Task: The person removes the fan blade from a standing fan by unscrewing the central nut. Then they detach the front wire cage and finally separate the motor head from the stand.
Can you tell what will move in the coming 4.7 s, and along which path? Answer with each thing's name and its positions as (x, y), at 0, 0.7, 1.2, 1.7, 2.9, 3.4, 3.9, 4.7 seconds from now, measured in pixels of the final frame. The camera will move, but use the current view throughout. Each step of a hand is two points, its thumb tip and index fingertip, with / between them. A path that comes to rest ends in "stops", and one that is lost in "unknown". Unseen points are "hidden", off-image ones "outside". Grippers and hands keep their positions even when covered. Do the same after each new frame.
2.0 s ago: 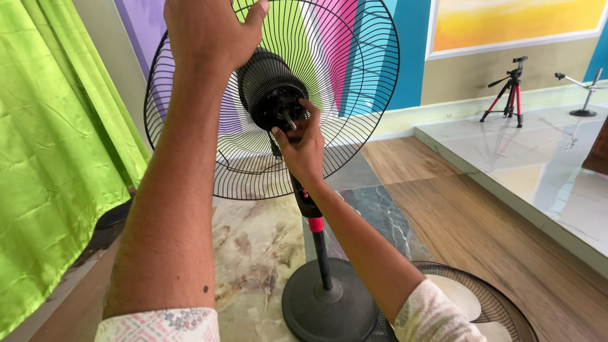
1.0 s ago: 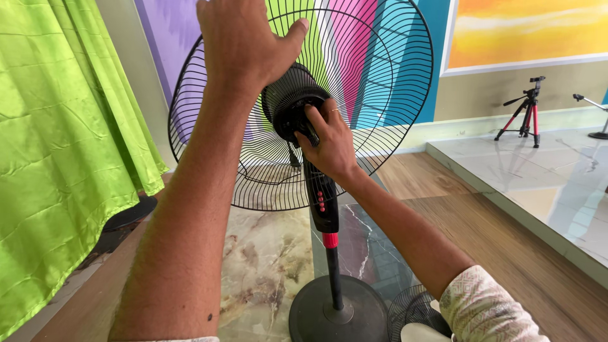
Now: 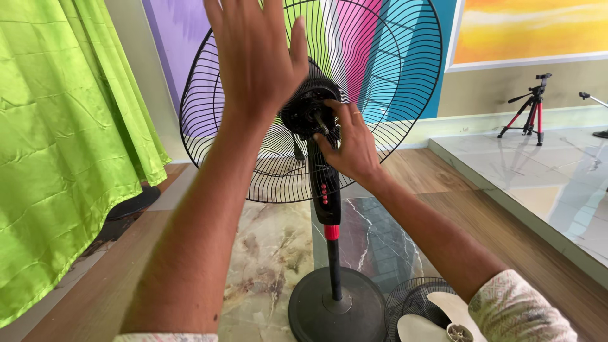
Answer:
black wire rear fan cage: (311, 103) (311, 103) (311, 103) (303, 92) (302, 94) (302, 94) (303, 97) (307, 91)
black plastic retaining nut: (320, 118) (313, 112) (312, 110) (309, 107) (309, 108) (310, 108) stops
right hand: (319, 136)/(331, 103) (319, 112)/(326, 122) (323, 101)/(314, 128) (334, 92)/(333, 111) (327, 73)/(337, 42) (328, 71)/(337, 41) (331, 73)/(339, 43) (333, 80)/(344, 45)

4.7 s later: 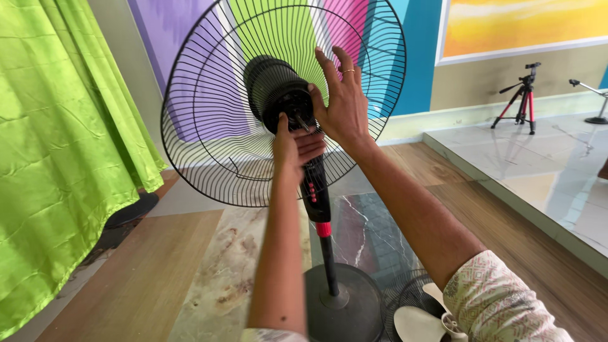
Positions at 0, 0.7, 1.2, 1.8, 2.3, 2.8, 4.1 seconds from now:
left hand: (279, 115)/(310, 130) (291, 98)/(284, 126) (291, 104)/(296, 133) (279, 126)/(298, 113) (291, 128)/(296, 143) (284, 20)/(261, 8) (287, 53)/outside
right hand: (314, 88)/(322, 54) (309, 102)/(303, 128) (300, 104)/(301, 127) (285, 117)/(310, 115) (302, 116)/(320, 117) (316, 111)/(286, 134) (289, 113)/(303, 125)

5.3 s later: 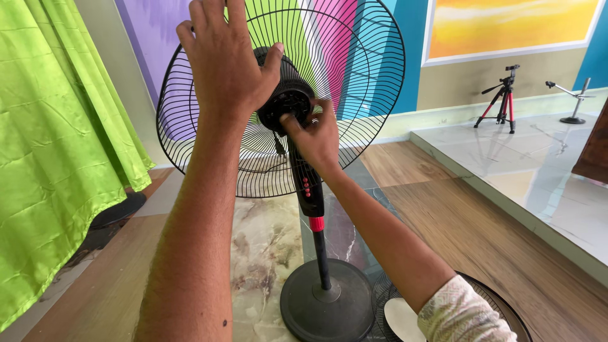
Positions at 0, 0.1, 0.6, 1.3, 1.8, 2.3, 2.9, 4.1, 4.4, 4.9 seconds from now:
left hand: (274, 46)/outside (275, 46)/outside (277, 49)/outside (278, 48)/outside (265, 52)/outside (261, 41)/outside (266, 135)/(270, 111) (267, 89)/(271, 58) (246, 17)/outside (248, 8)/(229, 24)
right hand: (285, 120)/(311, 103) (295, 113)/(307, 120) (289, 104)/(291, 117) (282, 109)/(304, 115) (289, 125)/(305, 103) (288, 125)/(305, 102) (286, 125)/(305, 104) (285, 124)/(303, 103) (284, 123)/(300, 100) (274, 112)/(302, 114)

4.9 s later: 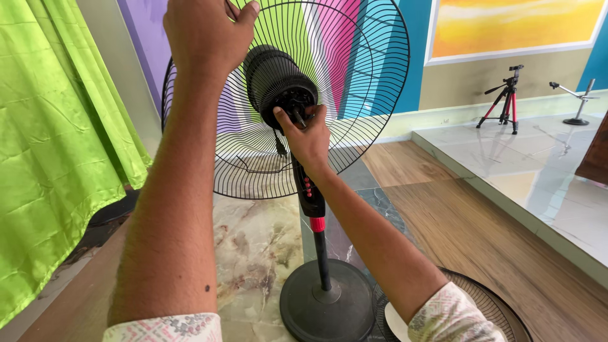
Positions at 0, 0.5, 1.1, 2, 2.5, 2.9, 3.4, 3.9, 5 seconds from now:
black wire rear fan cage: (288, 98) (290, 100) (293, 102) (294, 100) (294, 102) (295, 101) (293, 102) (296, 103) (295, 109)
black plastic retaining nut: (295, 113) (297, 116) (302, 117) (302, 114) (304, 117) (303, 116) (301, 117) (304, 116) (328, 154)
left hand: (253, 6)/(233, 22) outside/(232, 11) outside/(238, 15) (257, 1)/outside (258, 0)/outside (259, 2)/outside (259, 3)/(244, 4) (262, 5)/(247, 7) (270, 27)/(271, 31)
right hand: (278, 114)/(306, 115) (290, 130)/(301, 103) (294, 113)/(320, 107) (302, 127)/(292, 105) (287, 114)/(313, 117) (287, 117)/(309, 117) (301, 131)/(298, 103) (289, 116)/(312, 109) (325, 165)/(334, 145)

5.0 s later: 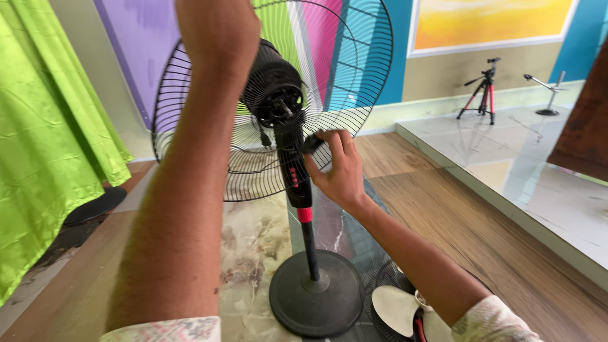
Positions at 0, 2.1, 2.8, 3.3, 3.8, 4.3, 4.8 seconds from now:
black wire rear fan cage: (277, 99) (263, 97) (303, 142) (367, 236) (395, 249) (419, 285) (422, 296)
left hand: (247, 10)/(249, 15) outside (240, 8)/(240, 7) (273, 196)/(275, 202) (316, 245)/(320, 244) (345, 277)/(341, 285) (371, 278)/(354, 278)
right hand: (310, 155)/(319, 134) (309, 145)/(313, 121) (335, 191)/(334, 158) (449, 213)/(458, 198) (493, 271)/(495, 272) (504, 302)/(504, 300) (476, 296)/(476, 291)

